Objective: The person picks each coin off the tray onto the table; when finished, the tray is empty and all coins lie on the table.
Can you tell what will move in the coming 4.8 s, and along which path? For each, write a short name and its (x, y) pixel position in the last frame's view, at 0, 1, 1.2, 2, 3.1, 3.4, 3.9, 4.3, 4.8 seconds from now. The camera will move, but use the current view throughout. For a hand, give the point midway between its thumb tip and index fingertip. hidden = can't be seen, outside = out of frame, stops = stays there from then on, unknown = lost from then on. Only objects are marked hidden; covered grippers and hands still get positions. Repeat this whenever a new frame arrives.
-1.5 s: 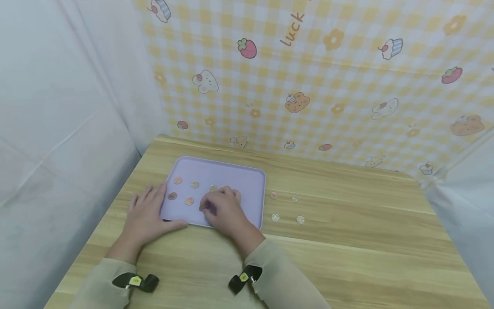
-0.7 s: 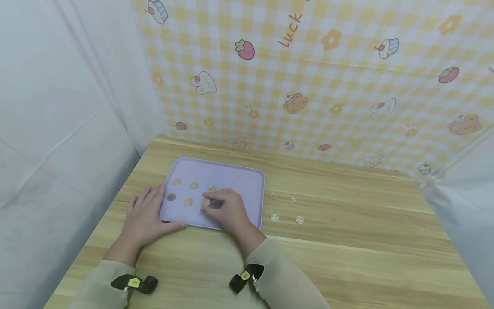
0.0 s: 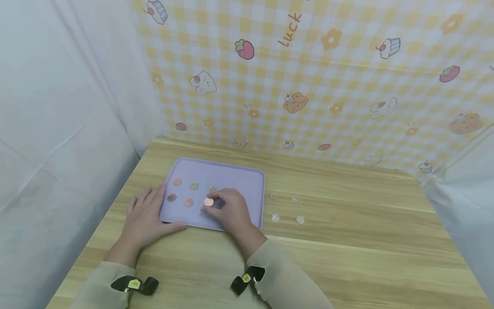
copper coin: (208, 202) (262, 194) (278, 191) (319, 196) hidden hidden hidden (322, 201) (322, 201)
right hand: (201, 204) (256, 195) (272, 192) (315, 196) (319, 200) (319, 201) (317, 202) (329, 189) (321, 181)

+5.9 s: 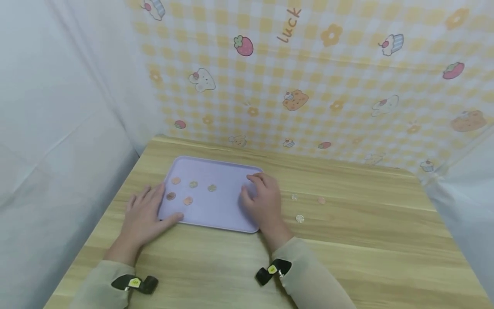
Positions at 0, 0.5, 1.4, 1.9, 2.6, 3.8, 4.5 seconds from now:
right hand: (243, 183) (226, 185) (205, 192) (206, 195) (204, 198) (201, 193) (199, 196)

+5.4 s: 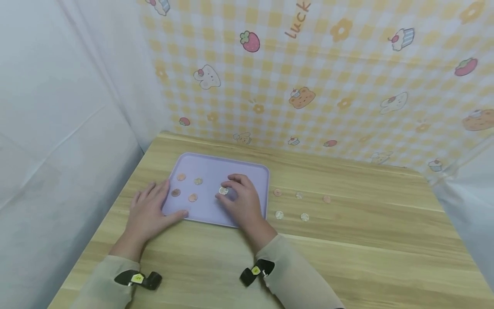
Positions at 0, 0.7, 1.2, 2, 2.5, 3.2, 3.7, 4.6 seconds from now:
silver coin: (223, 191) (236, 198) (251, 199) (284, 209) (308, 212) (331, 219) (332, 218) hidden
right hand: (216, 191) (229, 199) (244, 201) (276, 211) (301, 214) (325, 221) stops

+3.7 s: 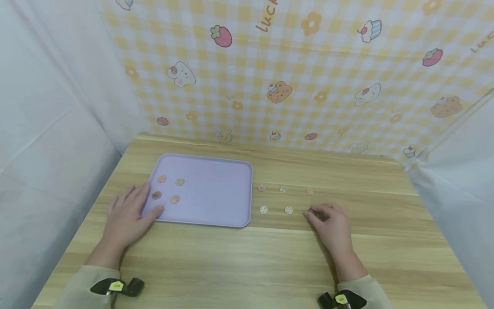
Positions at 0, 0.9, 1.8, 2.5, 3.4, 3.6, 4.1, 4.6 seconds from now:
right hand: (306, 214) (306, 212) (274, 201) (235, 195) (202, 193) (198, 193) (182, 197) (170, 199)

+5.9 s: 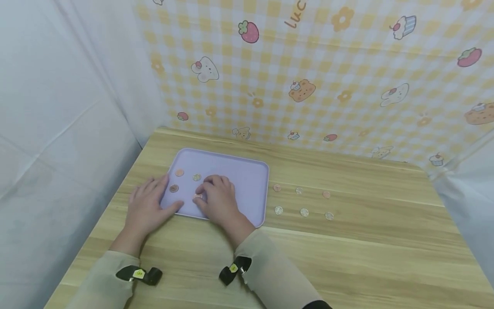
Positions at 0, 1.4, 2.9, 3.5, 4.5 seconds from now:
copper coin: hidden hidden (214, 188) (228, 192) (278, 195)
right hand: (191, 197) (193, 187) (206, 189) (224, 190) (272, 195)

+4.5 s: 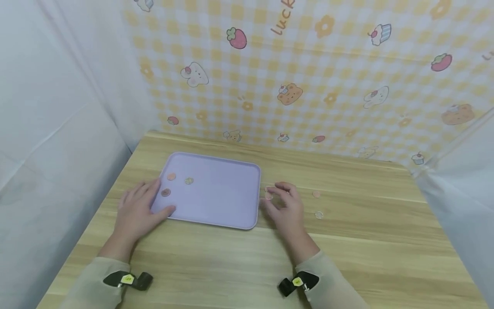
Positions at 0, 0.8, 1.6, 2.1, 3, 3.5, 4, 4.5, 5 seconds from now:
copper coin: (269, 196) (312, 203) (341, 209) (355, 216) hidden hidden hidden hidden (350, 217)
right hand: (263, 196) (306, 204) (337, 209) (350, 216) (346, 216) (346, 217) (345, 217) (341, 205) (306, 195)

